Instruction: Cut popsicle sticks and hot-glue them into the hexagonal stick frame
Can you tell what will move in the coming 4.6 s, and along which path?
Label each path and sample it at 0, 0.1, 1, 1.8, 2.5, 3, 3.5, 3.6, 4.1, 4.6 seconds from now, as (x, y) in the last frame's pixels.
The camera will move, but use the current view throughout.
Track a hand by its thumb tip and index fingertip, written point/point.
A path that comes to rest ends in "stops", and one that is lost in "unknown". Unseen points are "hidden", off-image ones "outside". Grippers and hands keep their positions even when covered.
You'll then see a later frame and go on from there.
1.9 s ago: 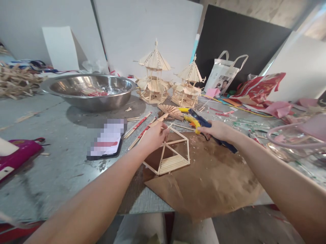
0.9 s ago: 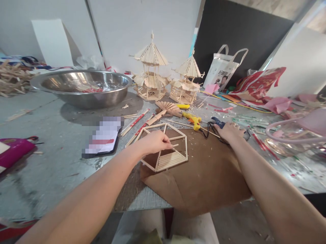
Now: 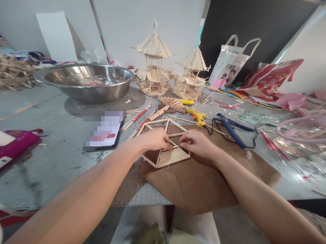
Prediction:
blue cutting pliers: (232, 127) (232, 127) (232, 127) (232, 127) (232, 127) (231, 128) (230, 125) (230, 125) (242, 112) (264, 92)
short wooden stick: (174, 147) (174, 147) (174, 148) (174, 148) (173, 147) (173, 130) (171, 127) (174, 129) (177, 140) (166, 115)
left hand: (173, 149)/(167, 152) (172, 149)/(166, 153) (172, 150)/(166, 151) (171, 151)/(164, 152) (170, 148)/(165, 151) (174, 133)/(168, 138) (174, 128)/(170, 133) (176, 129)/(171, 136) (184, 140)/(178, 144) (167, 114)/(169, 117)
right hand: (181, 145)/(180, 146) (180, 146)/(179, 147) (182, 147)/(178, 150) (184, 147)/(178, 150) (224, 118)/(221, 116) (230, 129)/(229, 130) unknown

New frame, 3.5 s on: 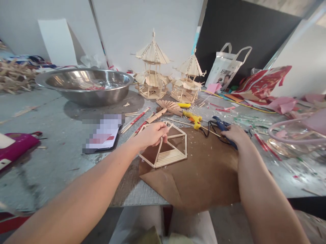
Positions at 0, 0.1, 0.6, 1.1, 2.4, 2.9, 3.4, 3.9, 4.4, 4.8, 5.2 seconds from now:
blue cutting pliers: (224, 128) (224, 127) (235, 115) (246, 98) (228, 112) (191, 127) (188, 130) stops
short wooden stick: (169, 129) (171, 131) (174, 142) (164, 118) (173, 126) (174, 126) (173, 130) stops
left hand: (171, 130)/(168, 136) (173, 132)/(168, 138) (181, 142)/(175, 146) (165, 117)/(167, 120) (177, 128)/(174, 134) (177, 128)/(174, 135) (177, 131)/(174, 138) (175, 131)/(171, 139) (177, 129)/(170, 136) stops

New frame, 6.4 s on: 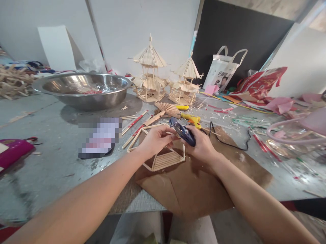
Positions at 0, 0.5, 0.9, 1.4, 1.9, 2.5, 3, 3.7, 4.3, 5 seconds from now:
blue cutting pliers: (185, 134) (186, 135) (183, 143) (188, 129) (186, 131) (187, 132) stops
left hand: (179, 138)/(177, 137) (179, 139)/(178, 141) (174, 146)/(176, 145) (176, 137)/(175, 138) (175, 137)/(175, 137) (177, 138)/(174, 139) (176, 138)/(173, 140) (177, 139)/(177, 138) (176, 138)/(175, 138) (177, 138)/(174, 139)
right hand: (186, 144)/(183, 130) (189, 145)/(184, 131) (188, 149)/(181, 138) (192, 140)/(188, 124) (193, 142)/(187, 127) (193, 141)/(188, 127) (193, 141)/(188, 129) (193, 140)/(189, 130) (191, 141)/(189, 131) (190, 142)/(189, 136)

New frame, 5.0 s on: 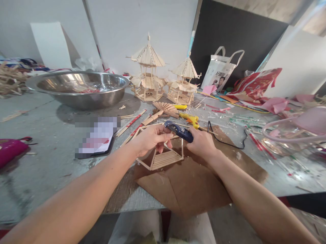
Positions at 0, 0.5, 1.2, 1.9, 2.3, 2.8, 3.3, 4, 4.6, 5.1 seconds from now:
blue cutting pliers: (183, 133) (191, 124) (189, 127) (187, 130) (186, 130) (186, 130) (185, 130) (184, 131) (186, 129) (220, 125)
short wooden stick: (173, 137) (169, 137) (164, 145) (165, 151) stops
left hand: (175, 137)/(173, 139) (171, 141)/(167, 142) (171, 143)/(168, 146) (169, 154)/(165, 154) stops
right hand: (189, 141)/(188, 135) (193, 134)/(192, 124) (191, 137)/(190, 123) (190, 137)/(189, 125) (190, 137)/(188, 125) (190, 137)/(188, 125) (189, 138)/(188, 125) (190, 138)/(188, 125) (191, 136)/(190, 124) (212, 127)/(225, 127)

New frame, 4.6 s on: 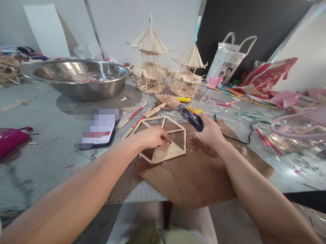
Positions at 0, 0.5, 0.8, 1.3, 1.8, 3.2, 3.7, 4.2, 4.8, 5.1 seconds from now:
blue cutting pliers: (194, 119) (227, 117) (236, 121) (236, 128) stops
yellow hot glue gun: (196, 110) (196, 110) (196, 110) (194, 110) hidden (194, 114) (189, 115) (191, 112) (198, 109) (199, 107)
short wooden stick: (166, 145) (167, 145) (168, 143) (169, 141) (169, 137) (161, 126) (158, 117) (161, 118) (143, 107) (147, 108)
left hand: (168, 145)/(167, 145) (169, 145)/(167, 146) (169, 147)/(166, 146) (169, 144)/(167, 144) (172, 139)/(168, 142) (165, 121)/(163, 124) (159, 114)/(159, 116) (163, 114)/(165, 115) (144, 104)/(143, 105) (149, 104)/(147, 109)
right hand: (194, 130)/(193, 117) (216, 120)/(230, 121) (222, 124)/(239, 124) (199, 114)/(200, 114) unknown

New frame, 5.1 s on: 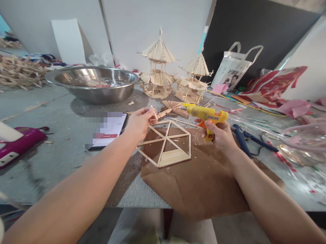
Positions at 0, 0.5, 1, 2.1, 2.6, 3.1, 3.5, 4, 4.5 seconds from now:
yellow hot glue gun: (208, 117) (199, 127) (199, 127) (199, 127) (200, 127) (199, 128) (206, 122) stops
short wooden stick: (154, 113) (164, 118) (164, 119) (164, 119) (164, 119) (165, 119) (167, 121) (170, 125) (170, 126)
left hand: (156, 110)/(155, 113) (161, 115)/(164, 117) (162, 116)/(163, 120) (162, 116)/(164, 120) (161, 115)/(163, 118) (163, 116)/(164, 119) (167, 116)/(165, 120) (173, 123)/(173, 126) (173, 123)/(173, 127)
right hand: (207, 122)/(203, 122) (196, 136)/(194, 129) (196, 136)/(195, 132) (196, 136)/(195, 131) (197, 137)/(195, 132) (196, 137)/(195, 132) (203, 130)/(202, 131) (206, 125)/(202, 129) (204, 125)/(203, 130)

